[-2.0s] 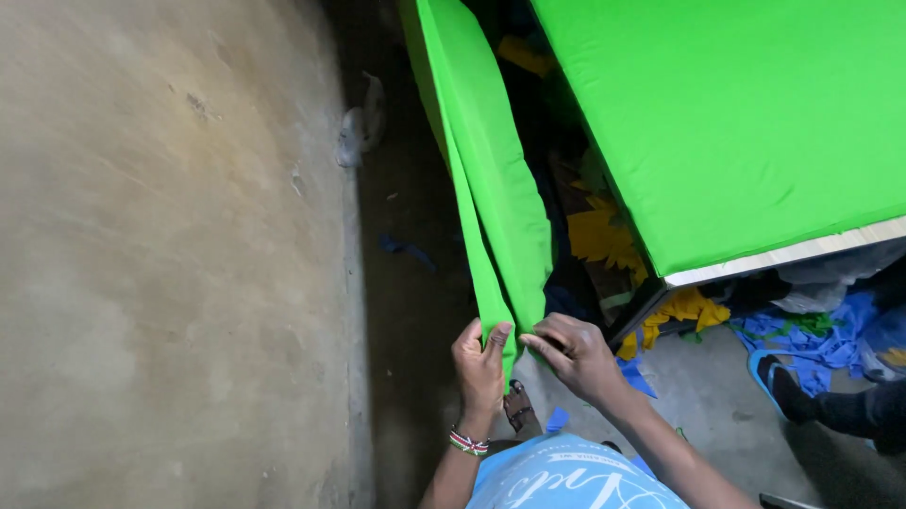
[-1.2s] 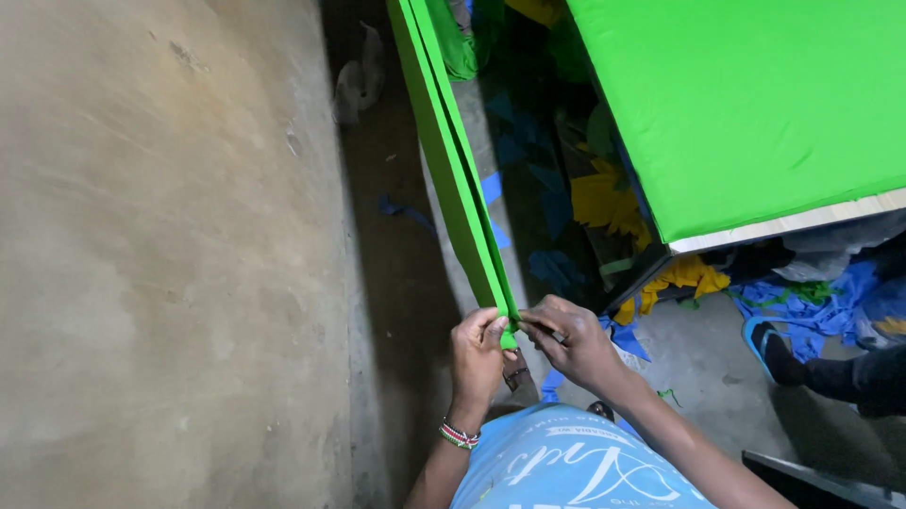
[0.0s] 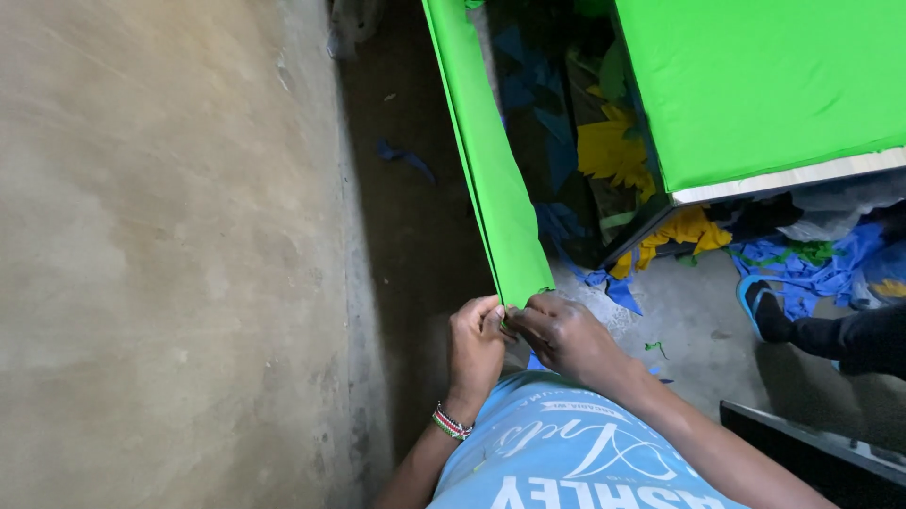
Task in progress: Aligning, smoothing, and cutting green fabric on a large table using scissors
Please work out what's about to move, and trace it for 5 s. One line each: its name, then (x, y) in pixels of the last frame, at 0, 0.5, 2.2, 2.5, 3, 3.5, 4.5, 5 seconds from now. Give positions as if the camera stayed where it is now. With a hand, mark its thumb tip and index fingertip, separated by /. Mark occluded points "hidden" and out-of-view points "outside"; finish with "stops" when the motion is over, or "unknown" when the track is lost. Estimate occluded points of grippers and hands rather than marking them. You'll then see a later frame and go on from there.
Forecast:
large green fabric sheet: (486, 148) (463, 145) (369, 139) (539, 87) outside outside outside (806, 13)
left hand: (499, 306)/(506, 299) (498, 299)/(504, 305) (166, 354)/(192, 366) (300, 313)/(294, 314) (413, 214)/(415, 217) (484, 180)/(488, 186) (614, 189)/(610, 190) (632, 190)/(620, 193)
right hand: (519, 325)/(523, 330) (505, 327)/(519, 338) (699, 242)/(694, 244) outside outside outside outside outside

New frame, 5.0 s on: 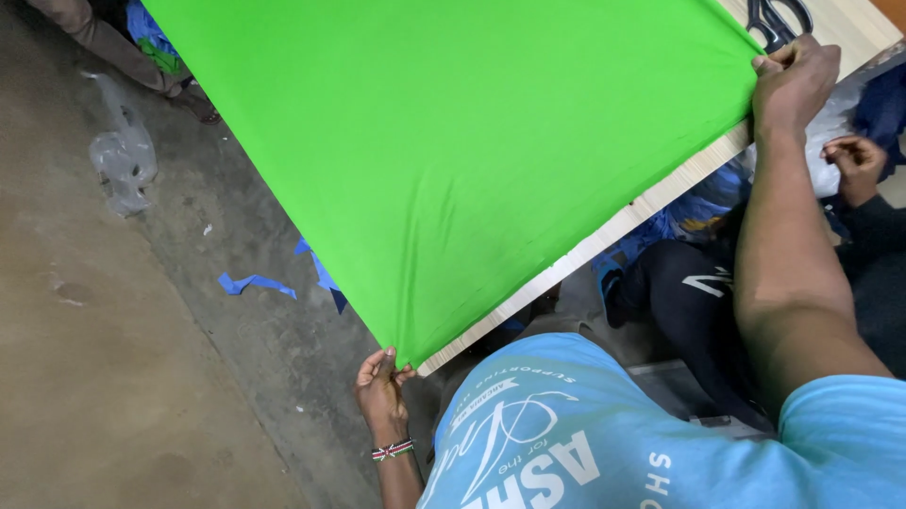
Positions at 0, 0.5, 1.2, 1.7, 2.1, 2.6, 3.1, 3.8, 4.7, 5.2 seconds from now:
large green fabric sheet: (446, 134) (452, 137) (436, 125) (434, 118) (434, 122) (434, 124) (438, 123) (440, 130) (428, 105) (423, 102)
left hand: (391, 352)/(386, 352) (398, 358)/(393, 358) (403, 367)/(398, 370) (406, 369)/(399, 370) (407, 370)/(401, 370) (411, 370)/(403, 369) (412, 369)/(404, 368) (411, 368)/(404, 367) (401, 367)/(397, 365) (401, 367)/(397, 365)
right hand: (756, 57)/(768, 65) (770, 72)/(783, 73) (775, 80)/(789, 76) (773, 79)/(789, 78) (774, 79)/(791, 78) (782, 83)/(792, 72) (777, 79)/(789, 76) (778, 81)/(792, 77) (773, 76)/(782, 76) (772, 75)/(781, 76)

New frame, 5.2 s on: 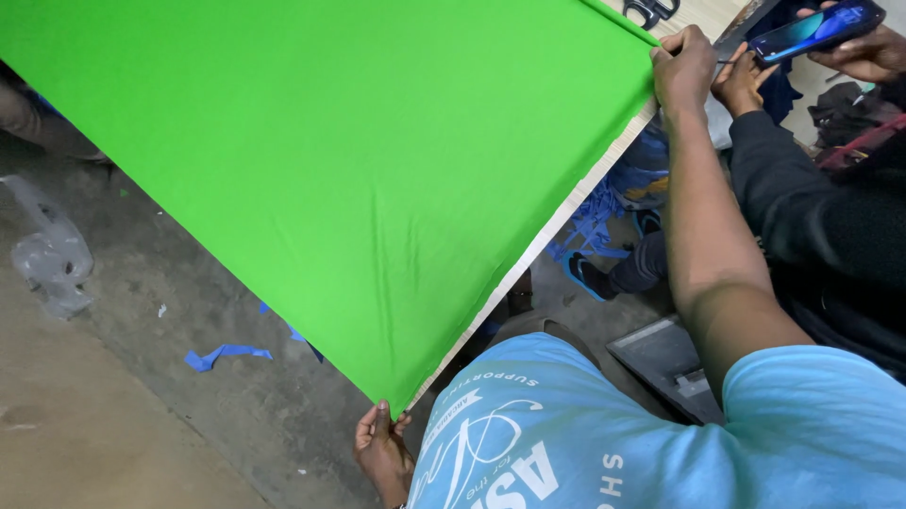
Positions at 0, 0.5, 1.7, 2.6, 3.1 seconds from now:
large green fabric sheet: (340, 141) (341, 136) (348, 152) (389, 162) (405, 157)
left hand: (383, 406)/(379, 405) (382, 407)/(378, 406) (386, 407)/(381, 406) (388, 404)/(384, 405) (366, 360)/(337, 360)

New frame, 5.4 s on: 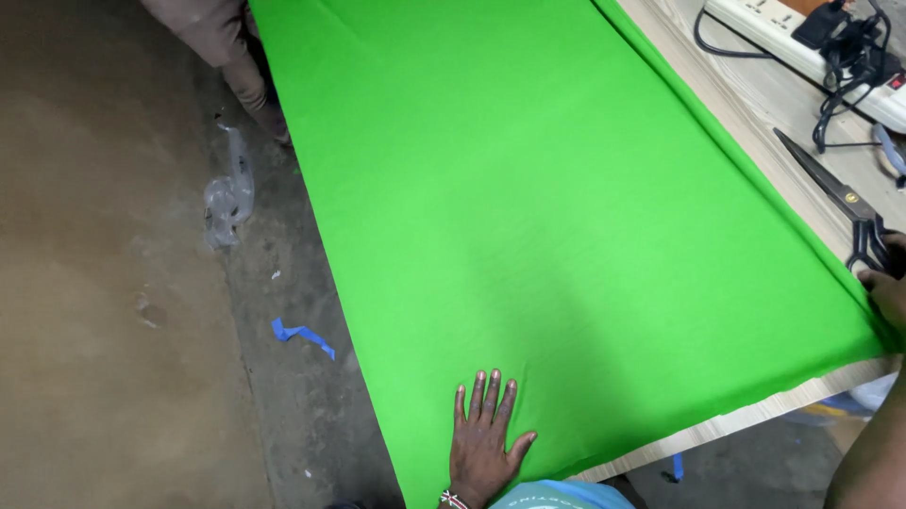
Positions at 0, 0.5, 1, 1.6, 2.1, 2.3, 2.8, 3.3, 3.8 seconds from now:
left hand: (537, 430)/(513, 379) (544, 430)/(519, 380) (531, 437)/(509, 385) (495, 457)/(508, 427) (471, 473)/(500, 444) (445, 479)/(488, 453) (449, 483)/(488, 458) outside (448, 464)/(461, 458)

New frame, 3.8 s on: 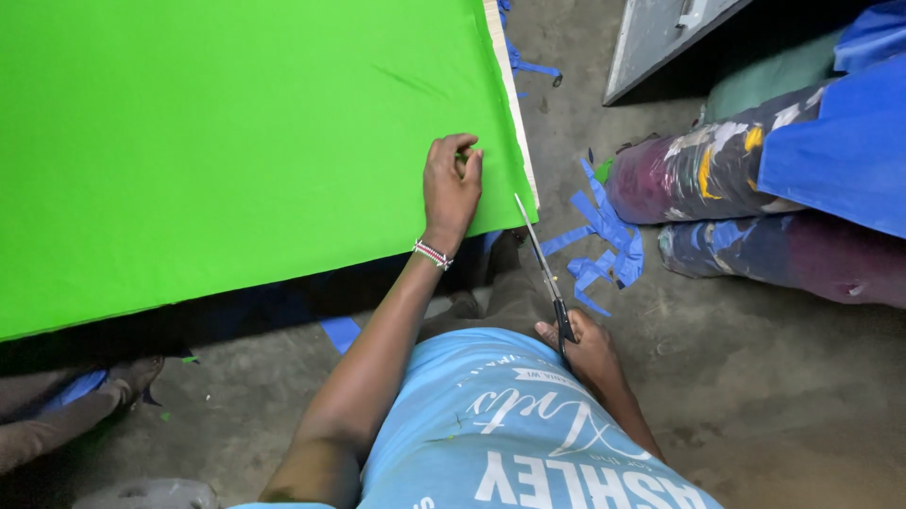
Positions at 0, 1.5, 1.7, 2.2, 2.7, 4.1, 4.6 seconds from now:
black-handled tailor's scissors: (551, 283) (541, 242) (540, 241) (539, 231) (530, 211) (517, 134) (512, 111)
left hand: (481, 155)/(477, 139) (486, 195)/(484, 184) (486, 193)/(484, 183) (487, 193)/(484, 181) (485, 192)/(484, 179) (476, 204)/(483, 176) (476, 215)/(484, 181)
right hand: (539, 325)/(555, 334) (524, 279)/(552, 297) (529, 283)/(553, 302) (528, 272)/(553, 290) (513, 249)/(539, 270) (495, 174)/(518, 193) (497, 154)/(522, 173)

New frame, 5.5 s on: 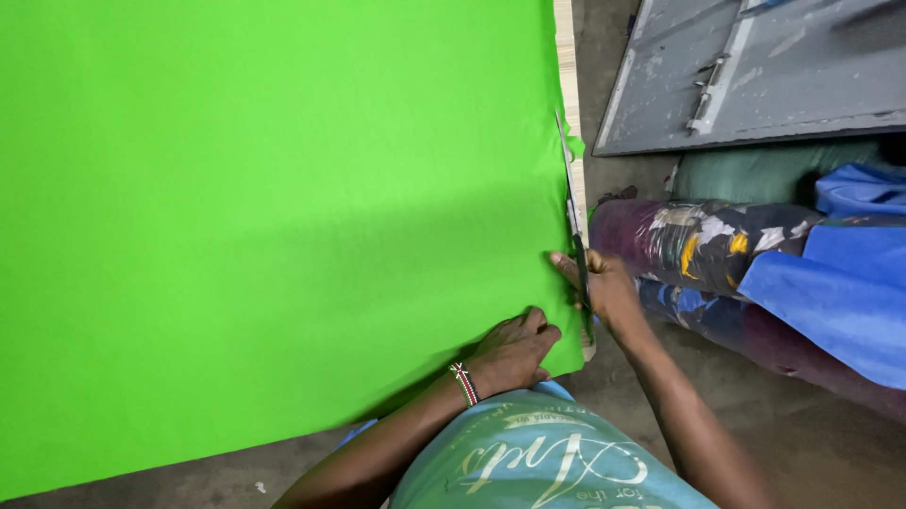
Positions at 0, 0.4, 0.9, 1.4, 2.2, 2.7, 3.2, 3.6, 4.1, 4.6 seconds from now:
black-handled tailor's scissors: (575, 219) (571, 185) (572, 162) (571, 117) (574, 61) (581, 10) outside outside outside (639, 42)
left hand: (547, 379)/(552, 341) (549, 378)/(552, 343) (552, 378)/(550, 346) (555, 377)/(553, 344) (562, 373)/(559, 341) (563, 370)/(561, 340) (561, 346)/(557, 341) (565, 365)/(556, 340) (562, 366)/(557, 340) (573, 360)/(567, 329)
right hand: (552, 257)/(575, 281) (549, 223)/(575, 252) (551, 197)/(580, 227) (567, 141)/(559, 171) (563, 76)/(569, 115) (564, 18)/(569, 63) outside/(559, 20) outside outside (617, 78)/(624, 104)

